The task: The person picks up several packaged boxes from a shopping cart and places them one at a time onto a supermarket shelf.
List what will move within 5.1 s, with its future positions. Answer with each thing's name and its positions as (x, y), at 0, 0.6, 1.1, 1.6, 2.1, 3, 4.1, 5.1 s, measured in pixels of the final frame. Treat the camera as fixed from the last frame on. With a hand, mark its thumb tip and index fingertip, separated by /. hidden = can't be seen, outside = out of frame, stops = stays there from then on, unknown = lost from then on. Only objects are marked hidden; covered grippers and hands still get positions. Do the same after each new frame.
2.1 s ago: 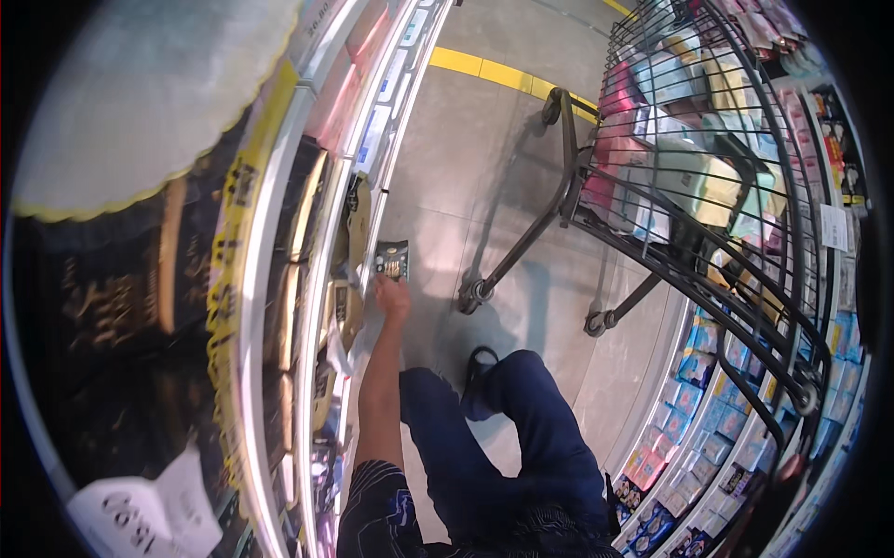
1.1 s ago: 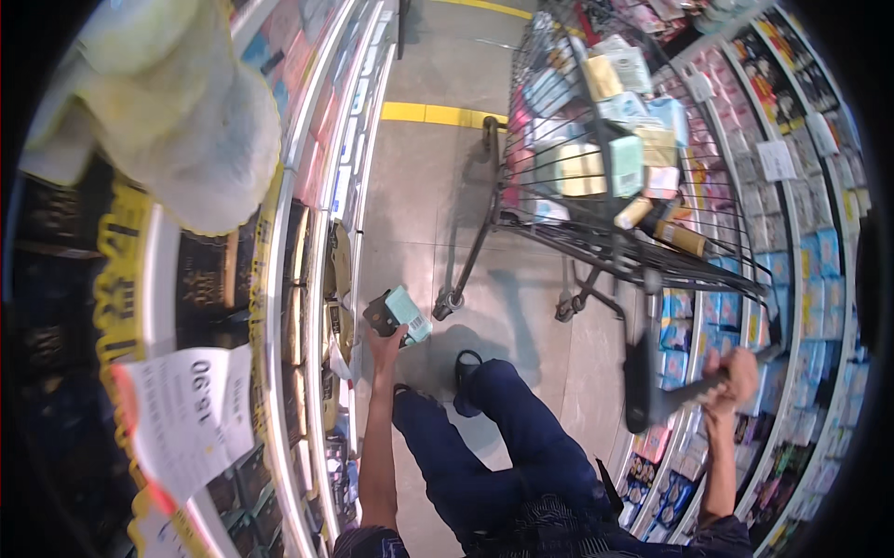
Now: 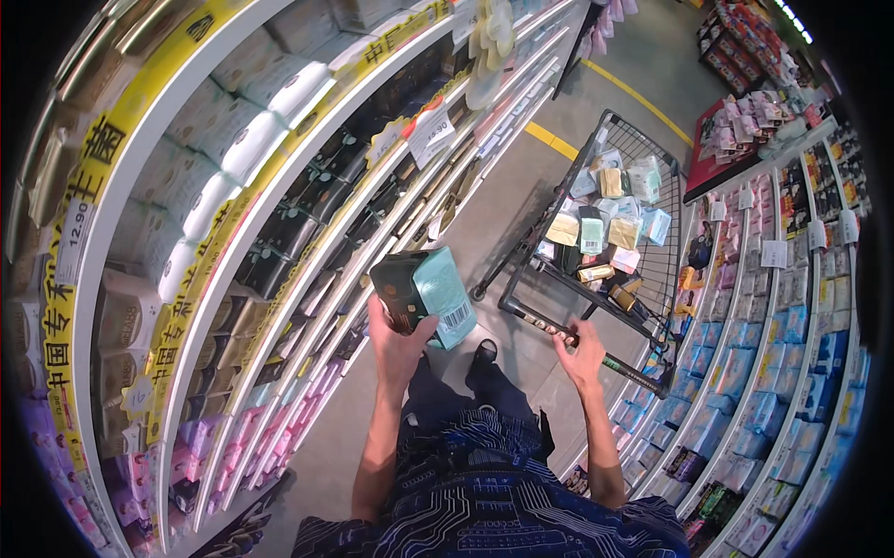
dark green pack with mint end: (423, 294) (359, 320) (288, 252) (256, 274) (262, 277) (263, 274) (274, 274) (272, 271)
black wire shopping cart: (608, 234) (581, 254) stops
left hand: (434, 319)/(404, 293) (365, 352)/(318, 315) (269, 286)/(248, 283) (267, 292)/(262, 286) (269, 307)/(269, 311) (278, 306)/(276, 297) (264, 283)/(247, 279) (258, 276)/(244, 275)
right hand: (556, 337)/(569, 326) (376, 336)/(388, 301) (308, 262)/(309, 232) (252, 268)/(247, 240) (269, 268)/(267, 248) (285, 281)/(282, 247) (288, 278)/(296, 292) (279, 278)/(280, 289)

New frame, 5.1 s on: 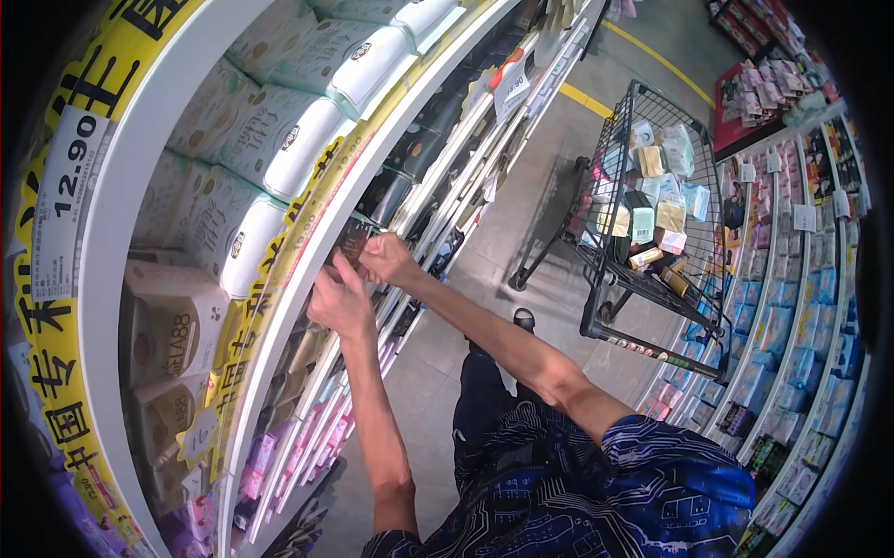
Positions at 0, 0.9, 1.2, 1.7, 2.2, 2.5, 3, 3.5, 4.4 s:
left hand: (338, 251)/(319, 252) (347, 259)/(316, 250) (343, 268)/(313, 263) (334, 270)/(313, 265) (339, 271)/(312, 266) (338, 272)/(313, 268) (340, 273)/(310, 266) (347, 275)/(306, 269) (356, 295)/(301, 287)
right hand: (355, 253)/(356, 267) (371, 261)/(375, 268) (365, 256)/(371, 267) (363, 250)/(368, 261) (373, 255)/(376, 264) (373, 255)/(379, 267) (372, 248)/(374, 261) (375, 259)/(379, 266) (455, 347)/(458, 351)

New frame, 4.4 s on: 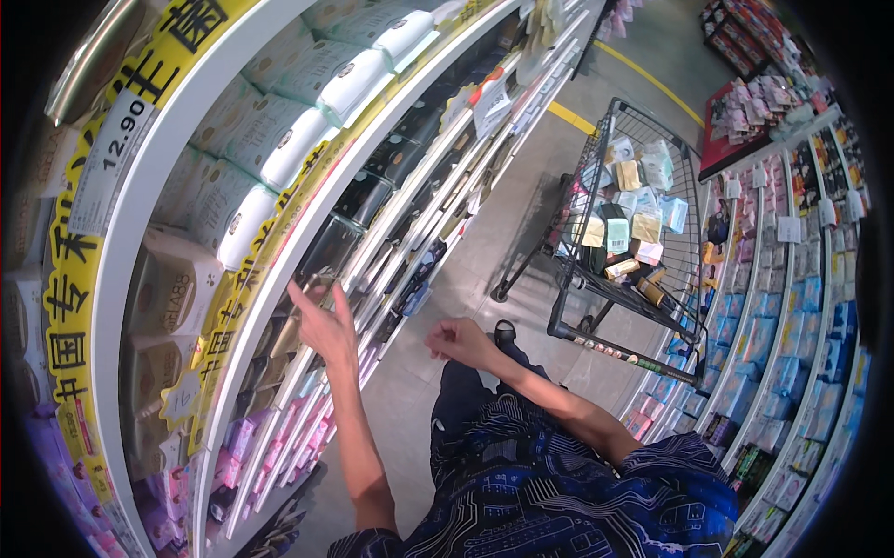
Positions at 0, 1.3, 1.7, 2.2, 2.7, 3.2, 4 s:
dark green pack with mint end: (617, 234) (609, 224) (626, 218) (570, 221) (513, 214) (497, 233) (383, 183)
left hand: (336, 287)/(287, 276) (552, 274)/(542, 259) (614, 227)/(596, 213) (540, 215)/(540, 222) (499, 226)/(495, 216) (481, 237)/(466, 233) (401, 224)/(352, 221)
right hand: (427, 341)/(431, 346) (604, 245)/(618, 227) (622, 255)/(638, 219) (596, 225)/(585, 211) (538, 215)/(512, 235) (519, 233)/(512, 215) (409, 185)/(407, 174)

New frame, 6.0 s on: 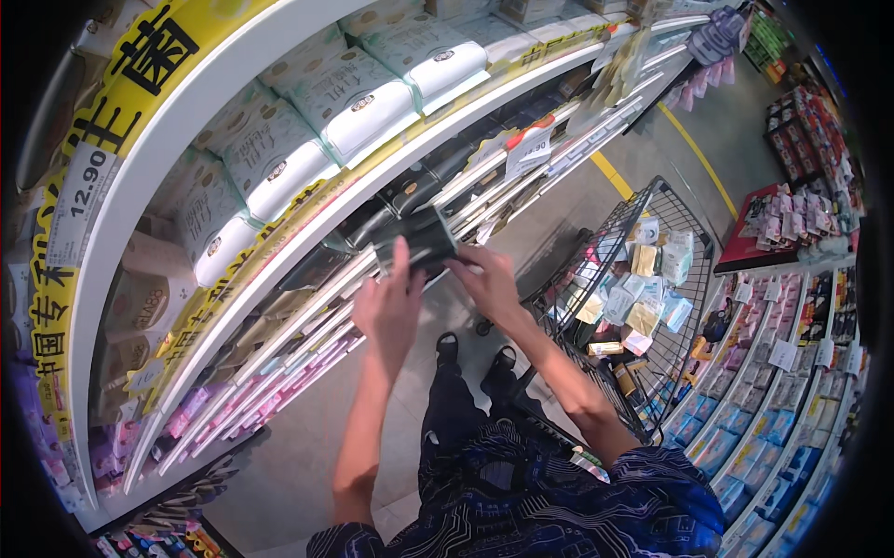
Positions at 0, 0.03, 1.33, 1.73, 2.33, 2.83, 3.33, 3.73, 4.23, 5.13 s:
dark green pack with mint end: (415, 240) (422, 247) (371, 335) (368, 334) (372, 334) (374, 336) (376, 333) (374, 293) (388, 215) (358, 230)
left hand: (407, 269)/(388, 235) (415, 278)/(398, 243) (380, 347)/(354, 323) (379, 344)/(355, 322) (381, 345)/(357, 321) (383, 348)/(357, 323) (384, 343)/(360, 319) (384, 302)/(355, 280) (371, 284)/(341, 263) (339, 291)/(326, 280)
right hand: (444, 261)/(445, 244) (454, 269)/(454, 254) (373, 216)/(382, 231) (372, 215)/(378, 232) (382, 220)/(381, 232) (383, 226)/(383, 233) (388, 233)/(390, 241) (409, 300)/(407, 271) (413, 237)/(411, 221) (380, 232)/(390, 194)

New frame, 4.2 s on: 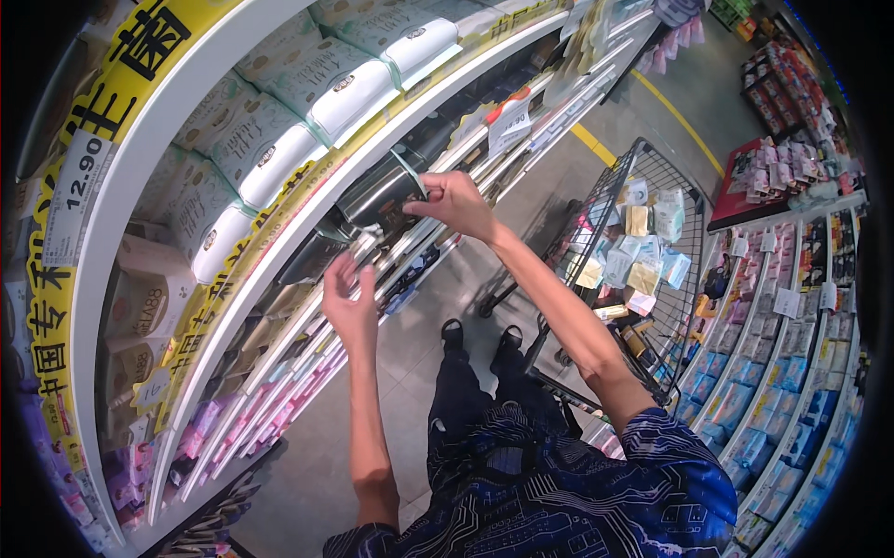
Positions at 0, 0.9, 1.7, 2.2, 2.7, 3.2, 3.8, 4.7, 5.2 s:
dark green pack with mint end: (381, 194) (352, 215) stops
dark green pack with yellow end: (641, 220) (641, 220) (641, 220) (641, 220) (643, 223) (636, 221) (634, 252) (525, 289) (521, 299)
left hand: (371, 268)/(339, 251) (340, 280)/(326, 271) (358, 275)/(352, 270) (424, 269)/(421, 266) (494, 296)/(492, 296) (507, 323)/(504, 321) (624, 265)/(596, 235) (509, 306)/(478, 279) (495, 307)/(470, 282)
right hand: (408, 216)/(404, 201) (374, 217)/(380, 179) (386, 220)/(387, 185) (608, 288)/(599, 288) (633, 239)/(653, 231) (625, 231)/(646, 216) (668, 263)/(644, 248) (570, 281)/(559, 287) (567, 293)/(552, 296)

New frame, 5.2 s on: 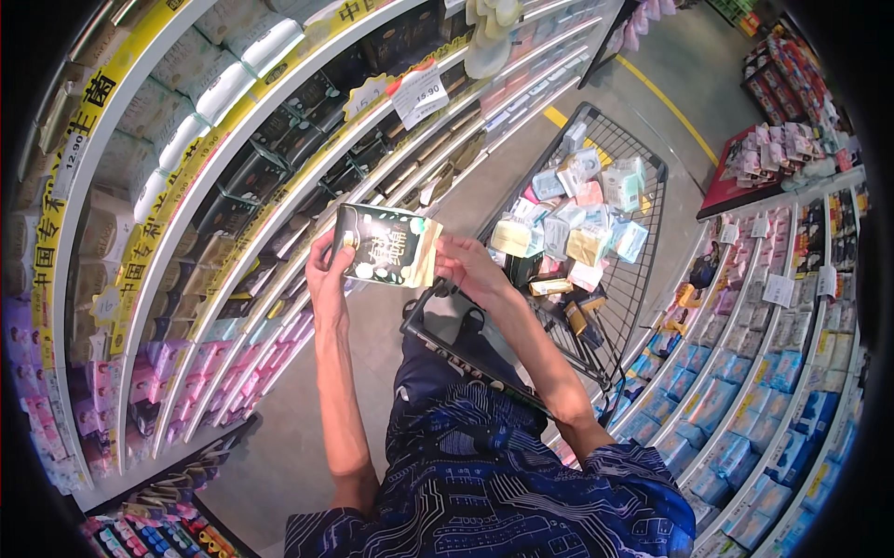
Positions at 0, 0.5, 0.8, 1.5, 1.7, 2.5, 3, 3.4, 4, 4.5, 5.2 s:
dark green pack with yellow end: (388, 247) (390, 242) (373, 247) (312, 127) (298, 120) (290, 139) (288, 137) (312, 110) stops
left hand: (352, 250)/(341, 231) (354, 243)/(344, 223) (359, 251)/(343, 221) (297, 204)/(276, 193) (288, 200)/(267, 188) (294, 202)/(278, 185) (296, 201)/(283, 185) (305, 201)/(295, 187) (449, 288)/(440, 254) (446, 289)/(444, 263) (451, 291)/(448, 264)
right hand: (440, 242)/(427, 246) (443, 232)/(436, 233) (406, 247)/(414, 220) (345, 148)/(355, 134) (326, 133)/(331, 122) (309, 150)/(321, 123) (316, 149)/(321, 115) (351, 164)/(355, 137) (567, 251)/(584, 245) (575, 263)/(602, 258) (508, 274)/(530, 254)

